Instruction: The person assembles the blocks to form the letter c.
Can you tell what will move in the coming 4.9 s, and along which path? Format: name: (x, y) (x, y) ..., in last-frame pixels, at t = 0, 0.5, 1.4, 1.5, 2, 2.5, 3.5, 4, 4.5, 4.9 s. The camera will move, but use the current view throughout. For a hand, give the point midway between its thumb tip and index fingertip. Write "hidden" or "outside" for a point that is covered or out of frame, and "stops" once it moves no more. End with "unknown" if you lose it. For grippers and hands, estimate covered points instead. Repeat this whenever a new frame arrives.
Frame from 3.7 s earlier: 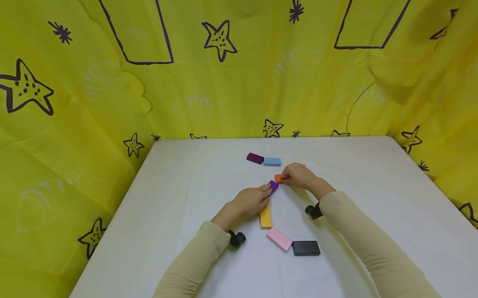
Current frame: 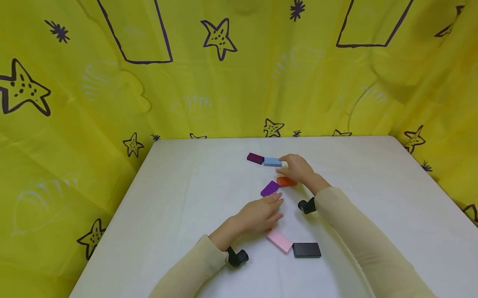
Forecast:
light blue rectangular block: (273, 161) (272, 162) (269, 162) (269, 162) (284, 160) (293, 160) (321, 167) (327, 176) (328, 185) (328, 194)
left hand: (287, 209) (306, 241) (311, 258) stops
right hand: (282, 166) (278, 164) (274, 164) (275, 164) (290, 163) (300, 162) (329, 169) (335, 179) (336, 189) (336, 198)

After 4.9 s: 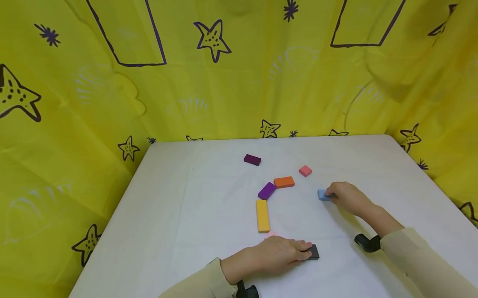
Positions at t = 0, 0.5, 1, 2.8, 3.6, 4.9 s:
light blue rectangular block: (325, 195) (323, 206) (323, 214) (322, 230) (324, 236) (324, 246)
right hand: (333, 199) (333, 210) (332, 219) (331, 234) (333, 240) (334, 250)

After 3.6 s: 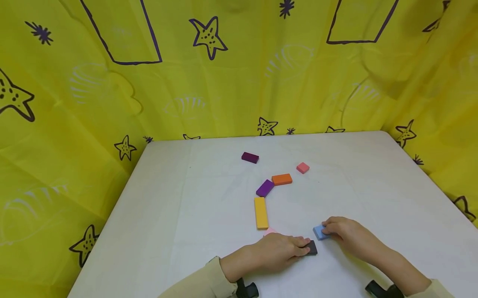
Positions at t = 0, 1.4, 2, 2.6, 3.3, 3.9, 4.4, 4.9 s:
light blue rectangular block: (321, 232) (322, 242) (322, 242) (321, 242) (325, 240) stops
right hand: (330, 236) (331, 246) (331, 247) (330, 246) (327, 241) (306, 206) (285, 173) (268, 164)

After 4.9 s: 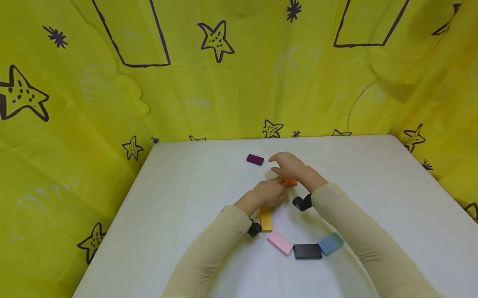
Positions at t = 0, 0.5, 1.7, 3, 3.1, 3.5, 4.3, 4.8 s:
dark plum rectangular block: (255, 160) (255, 160) (254, 159) (294, 156) (297, 157) (313, 160) (325, 171) (325, 177)
left hand: (291, 186) (292, 193) (286, 198) (293, 192) stops
right hand: (274, 166) (266, 164) (264, 162) (303, 161) (307, 161) (322, 165) (335, 176) (335, 182)

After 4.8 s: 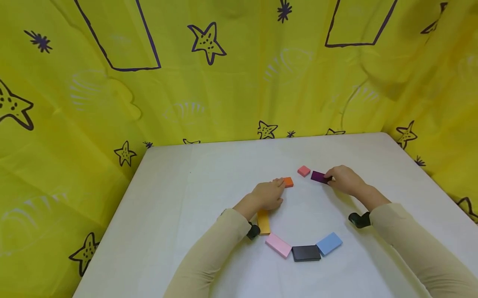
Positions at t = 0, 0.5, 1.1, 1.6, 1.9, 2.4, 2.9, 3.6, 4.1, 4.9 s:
dark plum rectangular block: (320, 177) (316, 181) (307, 184) (307, 184) (306, 184) stops
right hand: (330, 182) (326, 186) (318, 189) (317, 189) (317, 189) (315, 189) (313, 188) (313, 187) (313, 188) (306, 171)

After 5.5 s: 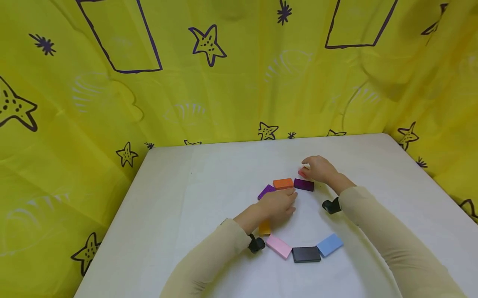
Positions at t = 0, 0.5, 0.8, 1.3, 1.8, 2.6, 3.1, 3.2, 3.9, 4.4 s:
small coral pink square block: (303, 172) (305, 172) (313, 175) (325, 182) (330, 192) (333, 204) (335, 211) (335, 214) (337, 224) (337, 229)
left hand: (302, 202) (333, 250) (337, 259) stops
right hand: (306, 168) (307, 174) (315, 177) (328, 185) (332, 195) (336, 206) (337, 213) (337, 215) (339, 225) (340, 230)

